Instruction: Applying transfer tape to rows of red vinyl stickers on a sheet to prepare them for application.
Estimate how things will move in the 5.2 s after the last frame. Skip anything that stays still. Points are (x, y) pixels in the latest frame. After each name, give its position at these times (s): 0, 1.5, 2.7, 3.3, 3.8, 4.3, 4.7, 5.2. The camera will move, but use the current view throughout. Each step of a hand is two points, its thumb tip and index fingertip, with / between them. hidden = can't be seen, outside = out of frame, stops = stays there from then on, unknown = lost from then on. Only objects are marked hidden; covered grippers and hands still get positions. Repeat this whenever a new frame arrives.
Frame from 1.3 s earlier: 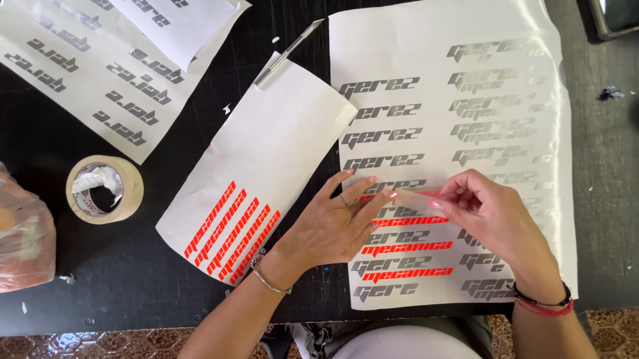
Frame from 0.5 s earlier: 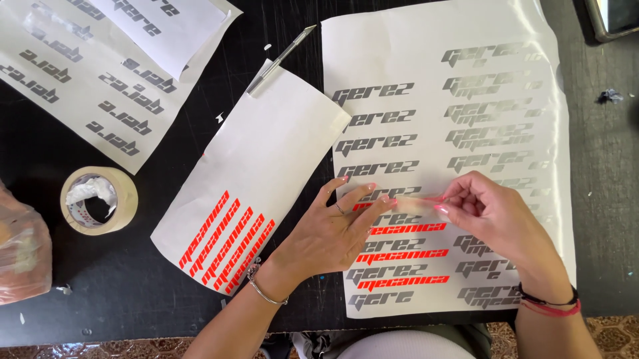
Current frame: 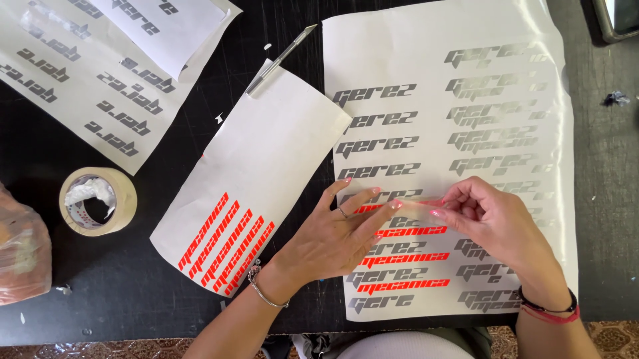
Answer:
strip of translucent transfer tape: (416, 208) (439, 214) (449, 213) (449, 213) (456, 213) (454, 213) (456, 211) (462, 213)
left hand: (383, 233)/(396, 202) (411, 252)/(419, 209) (396, 230)/(411, 205) (400, 226)/(420, 204) (399, 229)/(408, 206) (406, 231)/(426, 207) (406, 237)/(423, 204) (408, 234)/(429, 203)
right hand: (436, 214)/(446, 211) (464, 220)/(474, 217) (482, 219)/(495, 216) (476, 219)/(489, 217) (492, 223)/(497, 217) (485, 219)/(494, 216) (490, 219)/(495, 217) (497, 221)/(502, 219)

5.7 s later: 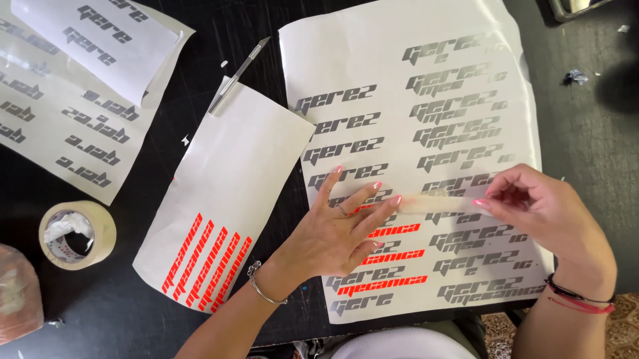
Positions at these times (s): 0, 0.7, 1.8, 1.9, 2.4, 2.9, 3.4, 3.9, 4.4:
strip of translucent transfer tape: (439, 204) (439, 207) (427, 208) (429, 208) (440, 208) (450, 214) (453, 214) (467, 208) (489, 199)
left hand: (379, 238)/(396, 200) (386, 237)/(399, 199) (383, 240)/(399, 204) (385, 240)/(400, 204) (391, 237)/(411, 203) (387, 230)/(409, 203) (398, 238)/(417, 204) (399, 240)/(414, 201) (399, 243)/(412, 201)
right hand: (479, 205)/(491, 202) (478, 209)/(485, 206) (408, 207)/(430, 196) (412, 208)/(429, 196) (413, 205)/(430, 198) (423, 205)/(435, 198) (424, 205)/(435, 196) (444, 208)/(458, 203) (478, 200)/(473, 198)

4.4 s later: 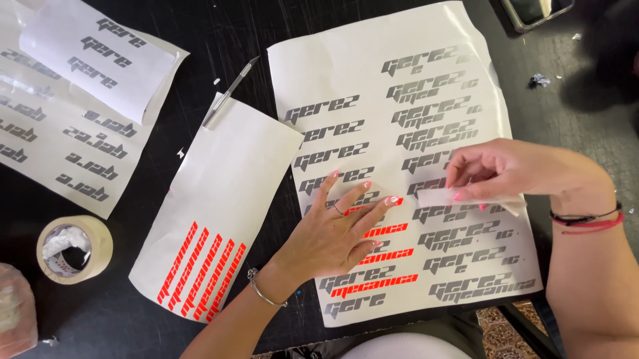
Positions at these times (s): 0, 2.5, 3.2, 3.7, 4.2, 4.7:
strip of translucent transfer tape: (464, 197) hidden hidden (334, 193) (326, 188) (339, 180)
right hand: (455, 199)/(451, 198) (436, 212)/(426, 177) (412, 179)/(409, 164) (380, 168)/(365, 162) (367, 172)/(355, 168) (396, 158)/(379, 148)

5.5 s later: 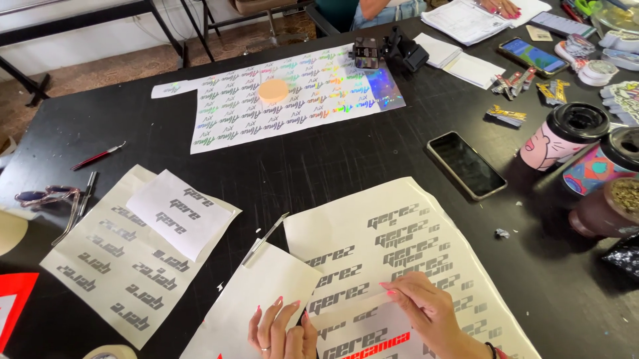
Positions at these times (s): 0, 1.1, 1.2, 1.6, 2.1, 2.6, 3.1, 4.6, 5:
left hand: (305, 313)/(303, 336) (314, 312)/(304, 340) (314, 312)/(305, 343) (315, 313)/(305, 344) (312, 315)/(309, 336) (312, 312)/(307, 341) (317, 317)/(306, 339) (311, 317)/(300, 329) (310, 315)/(309, 317)
right hand: (393, 296)/(383, 285) (398, 288)/(387, 275) (398, 287)/(387, 272) (398, 286)/(387, 274) (397, 287)/(386, 276) (397, 287)/(385, 277) (399, 286)/(388, 275) (399, 283)/(384, 283) (401, 283)/(390, 271)

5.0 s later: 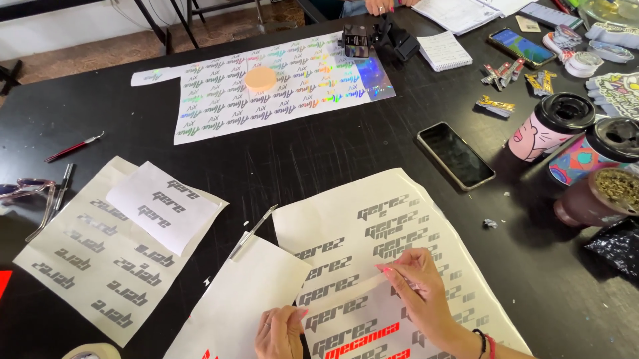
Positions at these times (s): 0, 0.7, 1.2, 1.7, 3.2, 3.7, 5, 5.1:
left hand: (299, 308)/(298, 311) (297, 304)/(296, 301) (294, 308)/(293, 296) (297, 305)/(294, 309) (300, 308)/(293, 335) (297, 302)/(292, 330) (303, 304)/(300, 324) (304, 305)/(300, 324)

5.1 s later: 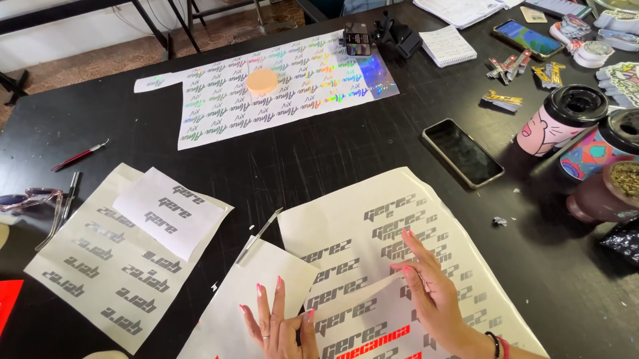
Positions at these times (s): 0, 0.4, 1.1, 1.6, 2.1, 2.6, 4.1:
strip of translucent transfer tape: (356, 297) (351, 304) (360, 297) (350, 308) (355, 315) (353, 312) (359, 299)
left hand: (311, 310)/(308, 330) (310, 314)/(294, 309) (310, 308)/(311, 327) (308, 320)/(294, 324) unknown
right hand: (408, 271)/(388, 267) (407, 277)/(388, 274) (409, 274)/(390, 269) (398, 281)/(387, 271) (407, 290)/(398, 289) (404, 294)/(395, 287) (408, 279)/(395, 274)

